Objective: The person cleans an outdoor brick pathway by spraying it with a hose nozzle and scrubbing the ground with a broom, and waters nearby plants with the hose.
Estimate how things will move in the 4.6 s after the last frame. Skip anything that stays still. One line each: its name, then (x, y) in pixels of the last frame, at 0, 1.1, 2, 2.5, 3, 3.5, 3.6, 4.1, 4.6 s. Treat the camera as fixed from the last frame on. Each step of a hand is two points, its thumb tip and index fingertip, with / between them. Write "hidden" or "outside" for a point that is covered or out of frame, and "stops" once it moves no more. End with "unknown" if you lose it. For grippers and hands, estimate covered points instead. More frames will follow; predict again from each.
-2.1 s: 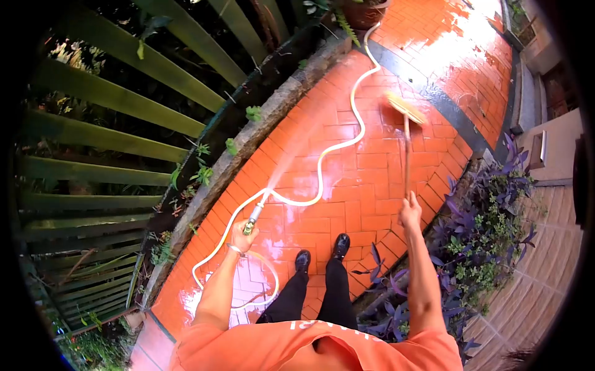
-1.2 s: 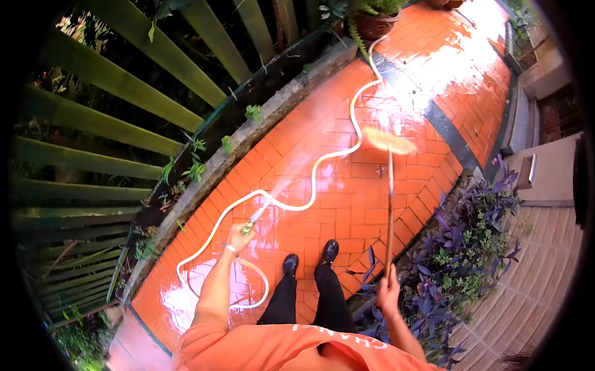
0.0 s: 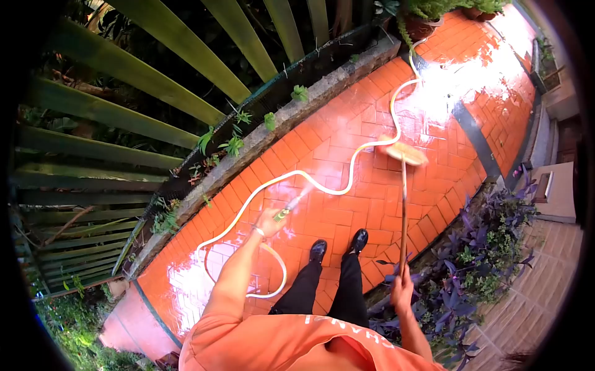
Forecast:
long-handled scrub broom: (403, 155) (449, 119) (469, 104) (477, 112) (485, 148) (474, 135) (457, 144) (412, 204) (366, 253)
garden hose with green spray nozzle: (283, 212) (333, 149) (378, 98) (404, 121) (419, 116) (386, 87) (379, 88) (351, 167) (292, 259)
left hand: (281, 217)/(277, 218) (331, 160)/(328, 158) (379, 104)/(375, 103) (403, 128)/(402, 127) (416, 119)/(417, 118) (390, 97)/(384, 97) (384, 98)/(378, 99) (347, 177)/(338, 176) (279, 264)/(279, 259)
right hand: (398, 277)/(403, 264) (443, 176)/(443, 173) (475, 183)/(477, 178) (486, 164)/(485, 162) (485, 191)/(478, 200) (479, 207)/(477, 206) (464, 220)/(462, 218) (390, 304)/(389, 307) (319, 350)/(317, 350)

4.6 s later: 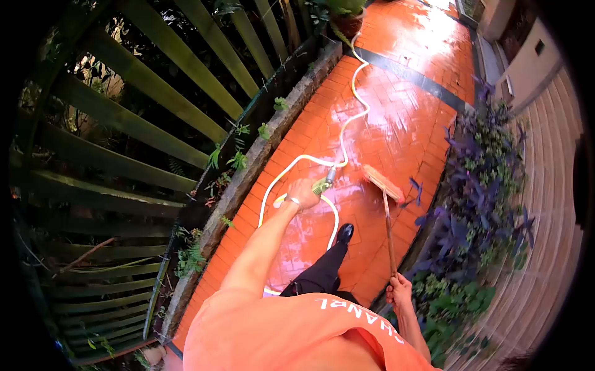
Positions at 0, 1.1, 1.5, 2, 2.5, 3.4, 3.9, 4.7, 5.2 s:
long-handled scrub broom: (384, 186) (323, 293) (296, 340) (284, 347) (284, 347) (283, 341) (283, 350) outside outside
garden hose with green spray nozzle: (325, 183) (267, 314) (255, 349) (246, 369) (235, 366) (189, 322) (169, 349) (160, 363) outside
left hand: (317, 191)/(315, 190) (266, 323)/(258, 308) (253, 357)/(246, 343) outside/(236, 364) (233, 369)/(228, 361) (200, 332)/(193, 325) (182, 354)/(173, 347) (169, 369)/(165, 365) outside
right hand: (392, 278)/(391, 279) outside/(285, 370) outside outside outside outside outside outside outside

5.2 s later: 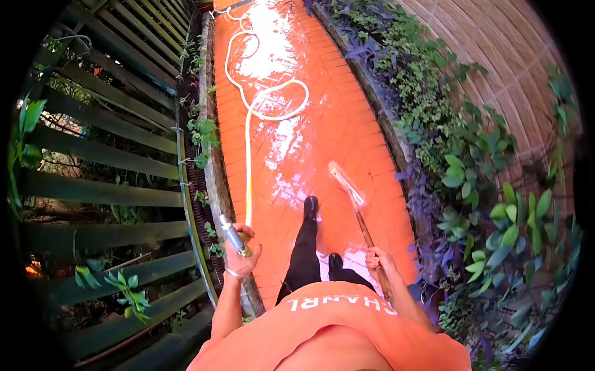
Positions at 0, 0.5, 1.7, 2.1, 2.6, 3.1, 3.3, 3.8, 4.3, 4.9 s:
long-handled scrub broom: (349, 186) (370, 249) (385, 334) (384, 347) (374, 350) (357, 293) (369, 313) (380, 285) (382, 281) (337, 303)
garden hose with green spray nozzle: (236, 240) (273, 333) outside outside outside outside outside (347, 366) (351, 365) (322, 369)
left hand: (260, 245)/(248, 232) (291, 337)/(281, 329) outside outside outside outside outside (345, 370)/(338, 368) (349, 370)/(345, 367) outside
right hand: (371, 248)/(367, 249) (386, 304)/(388, 306) (403, 370)/outside outside outside (390, 353)/(388, 349) outside (403, 357)/(405, 350) (405, 344)/(403, 339) (382, 363)/(382, 356)

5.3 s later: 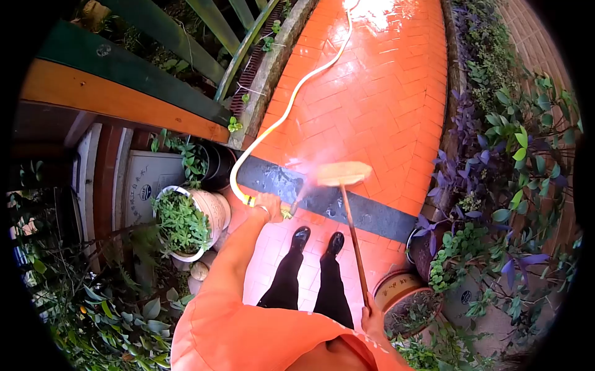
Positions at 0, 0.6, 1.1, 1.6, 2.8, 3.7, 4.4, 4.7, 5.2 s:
long-handled scrub broom: (341, 177) (337, 193) (347, 190) (372, 152) (380, 151) (402, 181) (381, 196) (367, 154) (332, 174)
garden hose with green spray nozzle: (286, 211) (282, 214) (281, 218) (300, 224) (320, 222) (318, 220) (299, 220) (302, 220) (275, 213)
left hand: (277, 212)/(273, 207) (272, 213)/(270, 208) (272, 219)/(268, 212) (292, 223)/(287, 217) (311, 223)/(306, 218) (311, 222)/(306, 217) (292, 220)/(287, 214) (291, 218)/(288, 212) (266, 212)/(264, 205)
right hand: (368, 308)/(371, 293) (356, 326)/(360, 313) (351, 342)/(358, 330) (360, 302)/(366, 292) (378, 275)/(385, 261) (377, 336)/(385, 326) (363, 349)/(372, 337) (368, 280)/(377, 267) (351, 310)/(358, 296)

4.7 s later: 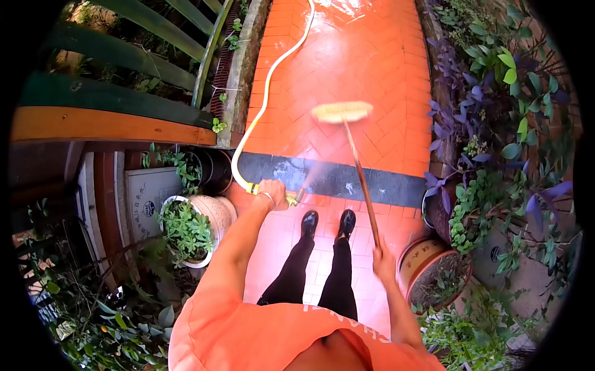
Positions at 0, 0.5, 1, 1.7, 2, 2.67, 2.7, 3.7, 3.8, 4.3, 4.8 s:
long-handled scrub broom: (343, 115) (315, 146) (292, 160) (255, 139) (254, 124) (262, 176) (265, 179) (284, 129) (286, 150) (282, 107) (259, 120)
garden hose with green spray nozzle: (293, 198) (266, 198) (245, 196) (231, 202) (224, 204) (225, 210) (225, 210) (235, 209) (234, 209) (236, 206) (229, 193)
left hand: (280, 198)/(277, 193) (257, 198)/(254, 193) (240, 197)/(236, 192) (231, 201)/(226, 197) (221, 203)/(221, 196) (221, 210)/(221, 203) (221, 211)/(222, 204) (231, 204)/(228, 199) (228, 209)/(228, 199) (230, 203)/(228, 198) (223, 187)/(222, 185)
right hand: (377, 250)/(383, 233) (364, 286)/(369, 270) (361, 296)/(362, 278) (324, 264)/(327, 244) (330, 280)/(329, 257) (344, 307)/(342, 288) (345, 307)/(343, 288) (318, 280)/(323, 258) (331, 308)/(336, 286) (311, 255)/(316, 233) (297, 247)/(301, 229)

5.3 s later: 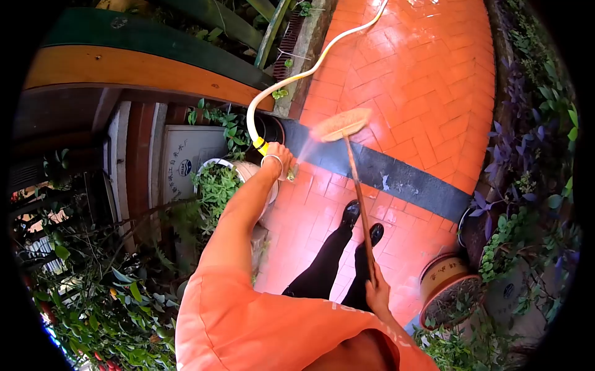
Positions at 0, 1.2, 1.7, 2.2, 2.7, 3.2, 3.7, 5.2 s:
long-handled scrub broom: (343, 127) (331, 146) (426, 207) (432, 219) (430, 215) (426, 207) (335, 150) (313, 110)
garden hose with green spray nozzle: (290, 172) (313, 179) (347, 216) (337, 266) (312, 253) (313, 249) (324, 237) (283, 208)
left hand: (286, 170)/(284, 160) (306, 185)/(301, 174) (354, 208)/(362, 212) (329, 257)/(341, 260) (303, 244)/(315, 251) (307, 237)/(318, 247) (320, 226)/(332, 238) (280, 196)/(292, 207)
right hand: (370, 286)/(377, 265) (371, 302)/(378, 286) (420, 316)/(420, 310) (428, 298)/(429, 306) (421, 292)/(423, 302) (420, 308)/(419, 314) (379, 273)/(380, 277) (339, 273)/(343, 260)

